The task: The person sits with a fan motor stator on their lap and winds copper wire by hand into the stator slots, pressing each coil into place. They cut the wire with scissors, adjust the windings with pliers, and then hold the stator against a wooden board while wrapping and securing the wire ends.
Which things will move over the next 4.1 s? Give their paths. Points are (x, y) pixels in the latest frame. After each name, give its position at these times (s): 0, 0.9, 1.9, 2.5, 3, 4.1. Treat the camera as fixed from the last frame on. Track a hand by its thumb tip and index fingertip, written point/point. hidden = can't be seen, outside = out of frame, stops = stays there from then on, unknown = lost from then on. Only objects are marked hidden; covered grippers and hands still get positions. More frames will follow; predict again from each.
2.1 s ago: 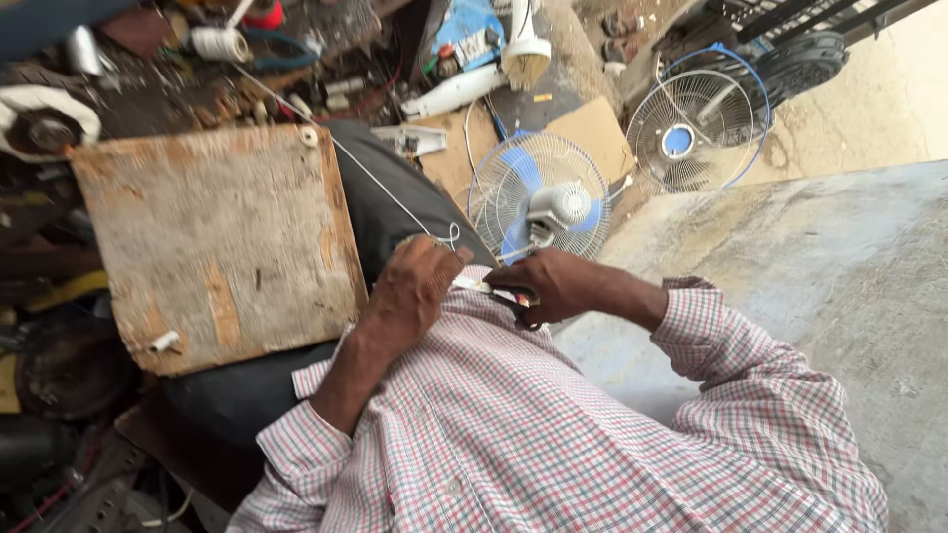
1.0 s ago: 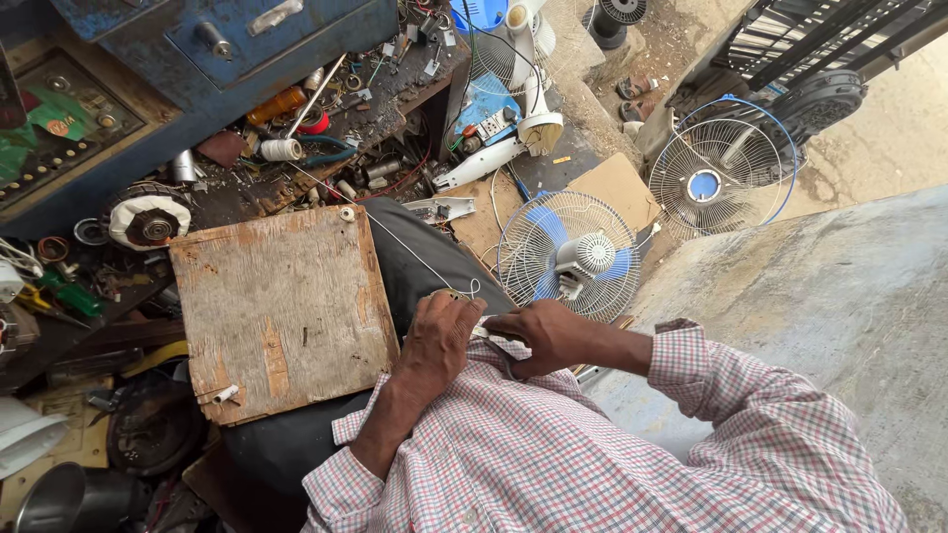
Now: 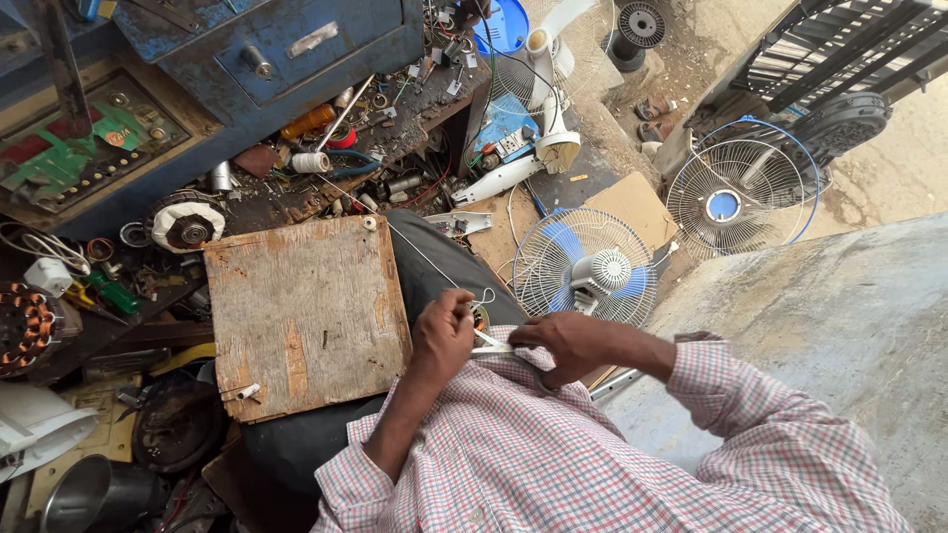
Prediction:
grey-handled scissors: (507, 346) (525, 294) (497, 295) (520, 323) (524, 364) (481, 352)
fan motor stator with copper coils: (471, 317) (457, 332) stops
left hand: (467, 315)/(468, 296) (440, 329)/(440, 316) (460, 332)/(460, 307) (469, 332)/(462, 333) (469, 335)/(461, 333) (459, 334)/(456, 329)
right hand: (545, 381)/(509, 342) (535, 339)/(520, 312) (481, 326)/(490, 303) (503, 358)/(508, 329) (553, 395)/(520, 391) (494, 390)/(473, 371)

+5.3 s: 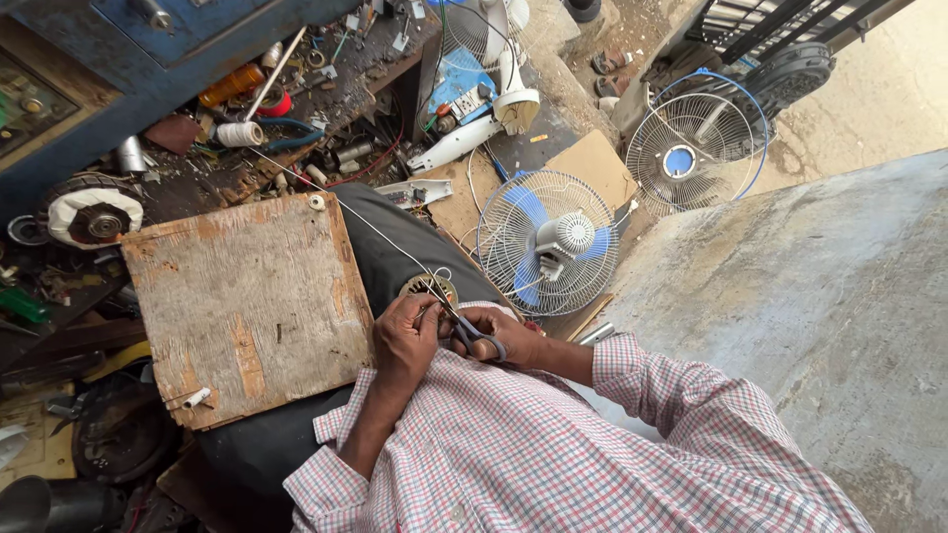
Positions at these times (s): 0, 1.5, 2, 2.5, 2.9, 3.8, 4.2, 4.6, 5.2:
grey-handled scissors: (461, 320) (463, 326) (466, 319) (467, 315) (510, 301) (465, 354) (462, 347) stops
white binding string: (385, 237) (387, 240) (409, 258) (409, 260) (399, 259) stops
left hand: (434, 304)/(428, 299) (442, 319)/(441, 314) (449, 322)/(446, 321) (455, 327)/(454, 325) (370, 278)/(357, 269) (439, 322)/(436, 324) (440, 321)/(440, 324) (440, 322)/(438, 326) (448, 324)/(442, 329)
right hand: (480, 351)/(445, 334) (479, 350)/(450, 348) (503, 332)/(460, 344) (517, 315)/(457, 338) (524, 349)/(488, 280) (497, 352)/(498, 351) (467, 321)/(460, 302) (472, 310)/(463, 299) (468, 320)/(462, 311)

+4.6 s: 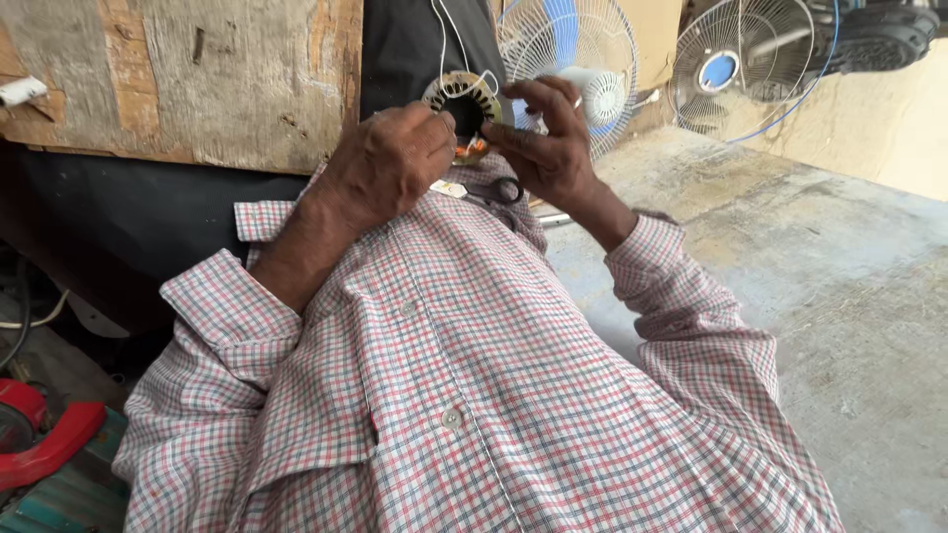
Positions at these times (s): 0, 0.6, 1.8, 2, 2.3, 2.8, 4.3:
fan motor stator with copper coils: (462, 116) (465, 112) (456, 93) (455, 104) (466, 94) stops
white binding string: (452, 33) (452, 33) (452, 33) (452, 33) outside outside (445, 16)
left hand: (446, 143)/(439, 147) (453, 150)/(441, 153) (455, 127)/(435, 123) (442, 151)/(429, 103) (369, 79)/(364, 67) (409, 70)/(407, 22) (436, 141)/(428, 130)
right hand: (486, 145)/(484, 126) (474, 156)/(475, 141) (470, 122)/(471, 107) (471, 148)/(474, 107) (453, 31)/(472, 22) (458, 53)/(457, 39) (484, 109)/(487, 107)

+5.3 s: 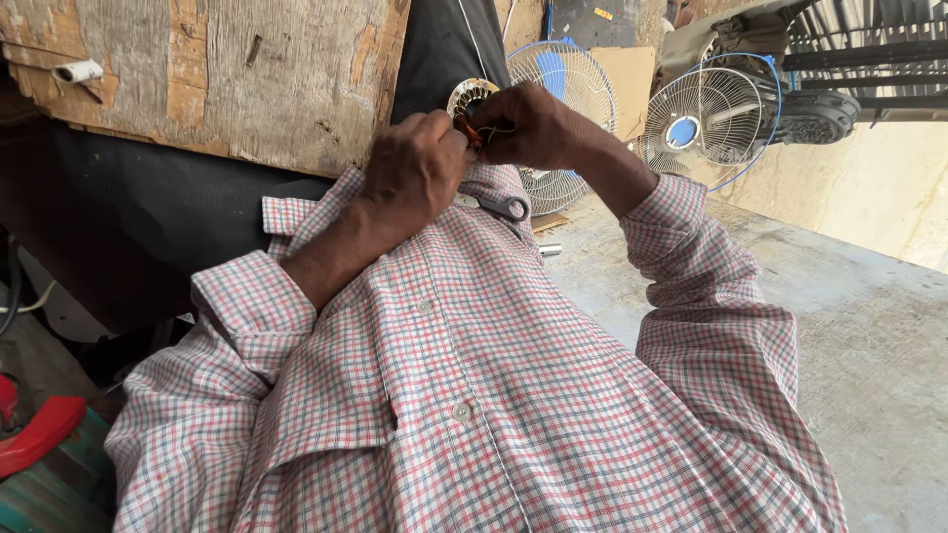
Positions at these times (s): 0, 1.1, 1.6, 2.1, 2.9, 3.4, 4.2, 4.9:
left hand: (463, 152)/(448, 158) (465, 127)/(458, 127) (456, 122)/(445, 125) (468, 141)/(473, 98) (466, 129)/(466, 93) (466, 135)/(466, 106) (464, 156)/(463, 127) (472, 130)/(455, 127)
right hand: (474, 161)/(464, 132) (469, 141)/(477, 143) (456, 142)/(466, 131) (470, 150)/(478, 143) (479, 147)/(481, 137) (476, 145)/(476, 141) (486, 154)/(487, 154) (518, 117)/(520, 123)

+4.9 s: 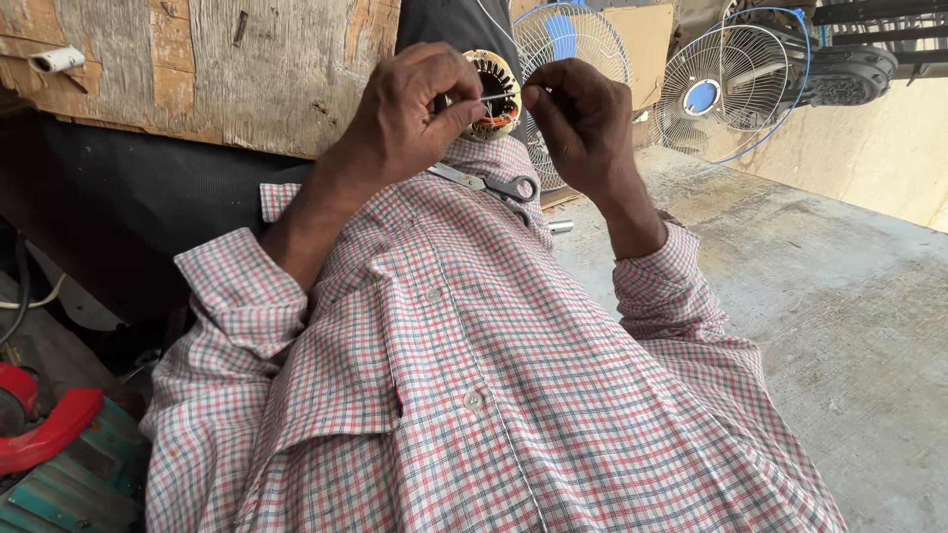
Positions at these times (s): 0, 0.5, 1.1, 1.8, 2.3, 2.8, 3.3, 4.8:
left hand: (484, 109)/(466, 106) (480, 179)/(475, 175) (478, 130)/(482, 101) (468, 121)/(475, 90) (483, 121)/(479, 81) (479, 141)/(458, 140) (474, 142)/(457, 126) (482, 59)/(494, 52)
right hand: (532, 93)/(534, 99) (505, 199)/(486, 155) (492, 127)/(496, 111) (497, 93)/(496, 108) (491, 128)/(489, 107) (489, 138)/(477, 115) (489, 139)/(481, 121) (491, 119)/(493, 107)

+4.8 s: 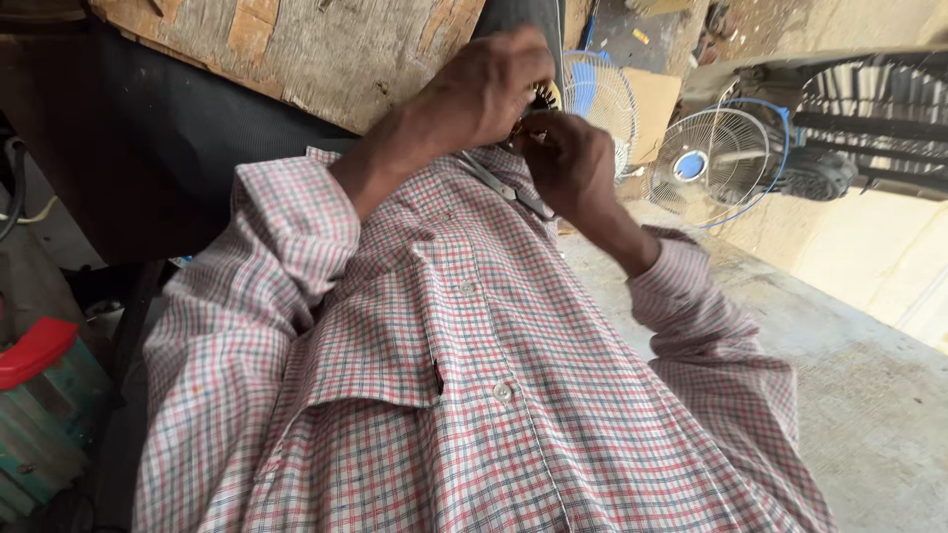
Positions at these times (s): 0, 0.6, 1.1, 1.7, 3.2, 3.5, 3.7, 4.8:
fan motor stator with copper coils: (533, 110) (531, 102) (526, 104) (522, 115) (515, 119) stops
left hand: (532, 82)/(545, 78) (512, 132)/(502, 133) (494, 137)/(490, 140) (504, 115)/(512, 104) (502, 168)/(508, 153) (509, 160)/(515, 147) (513, 181)/(512, 153) (525, 172)/(514, 169)
right hand: (525, 139)/(529, 128) (531, 142)/(523, 136) (520, 141)/(512, 132) (514, 118)/(528, 120) (519, 161)/(530, 156) (522, 166)/(522, 160) (527, 163)/(521, 160) (536, 163)/(525, 155)

